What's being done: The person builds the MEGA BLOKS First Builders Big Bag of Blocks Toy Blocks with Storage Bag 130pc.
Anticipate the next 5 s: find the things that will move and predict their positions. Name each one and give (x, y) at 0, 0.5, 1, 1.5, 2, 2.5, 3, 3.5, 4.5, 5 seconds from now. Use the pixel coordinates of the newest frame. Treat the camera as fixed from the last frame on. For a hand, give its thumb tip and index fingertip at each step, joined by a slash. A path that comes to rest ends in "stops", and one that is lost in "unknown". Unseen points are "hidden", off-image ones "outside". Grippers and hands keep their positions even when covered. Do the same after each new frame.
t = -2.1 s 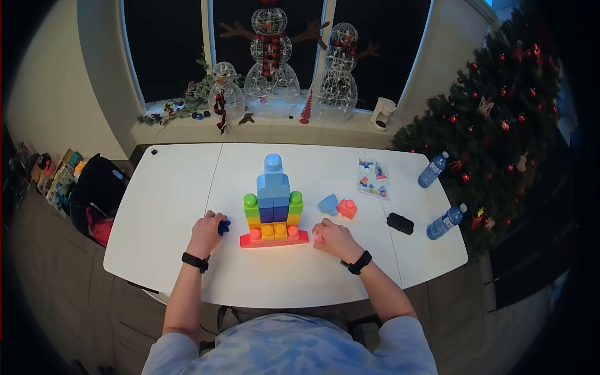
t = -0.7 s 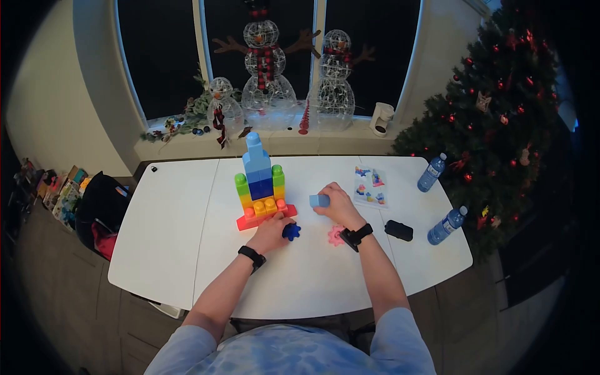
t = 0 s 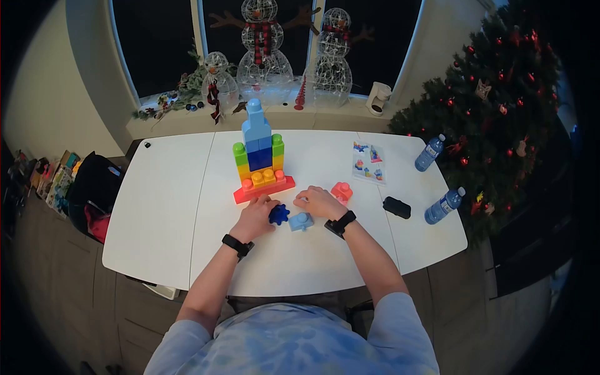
dark blue gear piece: (278, 215) (278, 215) (271, 214) (246, 213) (243, 220) (243, 223) (243, 220) stops
small light blue block: (301, 221) (302, 241) (244, 215) (246, 215) (243, 218) (239, 216) (240, 212) stops
pink gear piece: (335, 210) (335, 210) (335, 210) (335, 210) (335, 210) (335, 210) (335, 210) (337, 218) (288, 242) (282, 240)
small coral red block: (341, 192) (341, 192) (341, 192) (341, 192) (341, 192) (341, 192) (341, 192) (340, 193) (287, 221) (282, 222)
left hand: (271, 226)/(279, 202) (295, 243)/(308, 229) (246, 215)/(244, 203) (253, 225)/(252, 203) (249, 236)/(252, 206) (251, 236)/(245, 208) (276, 218)/(271, 191) (328, 219)/(335, 212) (276, 236)/(274, 230) (272, 237)/(268, 232)
right hand: (295, 201)/(297, 196) (300, 200)/(299, 190) (279, 223)/(276, 208) (261, 224)/(262, 208) (256, 231)/(255, 214) (261, 237)/(256, 221) (353, 188)/(352, 176) (342, 198)/(337, 181) (301, 230)/(292, 207) (292, 251)/(282, 211)

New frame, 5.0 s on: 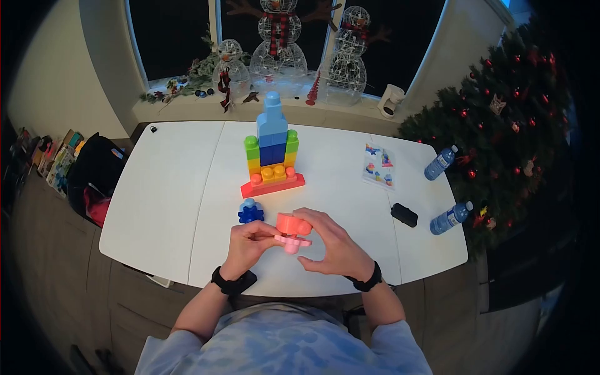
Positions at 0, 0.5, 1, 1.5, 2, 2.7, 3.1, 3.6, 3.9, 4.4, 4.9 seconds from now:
multicolored block tower with red base: (272, 153) (272, 153) (272, 153) (272, 153) (272, 153) (272, 153) (272, 153) (272, 153) (272, 153) (275, 141) (274, 135)
dark blue gear piece: (250, 215) (255, 219) (252, 212) (260, 180) (265, 179) (267, 178) (267, 179) (268, 178) (264, 179) (264, 168) (263, 159)
small light blue block: (249, 204) (250, 202) (254, 201) (263, 169) (268, 167) (269, 167) (268, 167) (267, 167) (263, 167) (263, 157) (262, 149)
pink gear piece: (292, 243) (305, 227) (317, 226) (317, 223) (317, 221) (292, 176) (288, 173) (287, 175) (288, 175) (289, 165) (287, 157)
small coral red block: (293, 224) (305, 215) (317, 215) (318, 212) (319, 210) (290, 165) (284, 163) (282, 165) (283, 165) (286, 154) (284, 146)
left hand: (281, 238)/(277, 232) (276, 232)/(262, 214) (257, 224)/(254, 190) (267, 188)/(259, 159) (270, 188)/(265, 158) (268, 202)/(265, 160) (266, 203)/(264, 161) (266, 203)/(263, 160) (267, 208)/(254, 162) (276, 209)/(253, 171) (263, 193)/(244, 166)
right hand: (301, 255)/(296, 214) (302, 239)/(307, 207) (318, 233)/(320, 207) (317, 231)/(321, 200) (317, 230)/(323, 204) (294, 181)/(297, 156) (290, 178)/(289, 155) (287, 172)/(286, 158) (295, 172)/(290, 156) (304, 188)/(302, 164) (308, 182)/(308, 157)

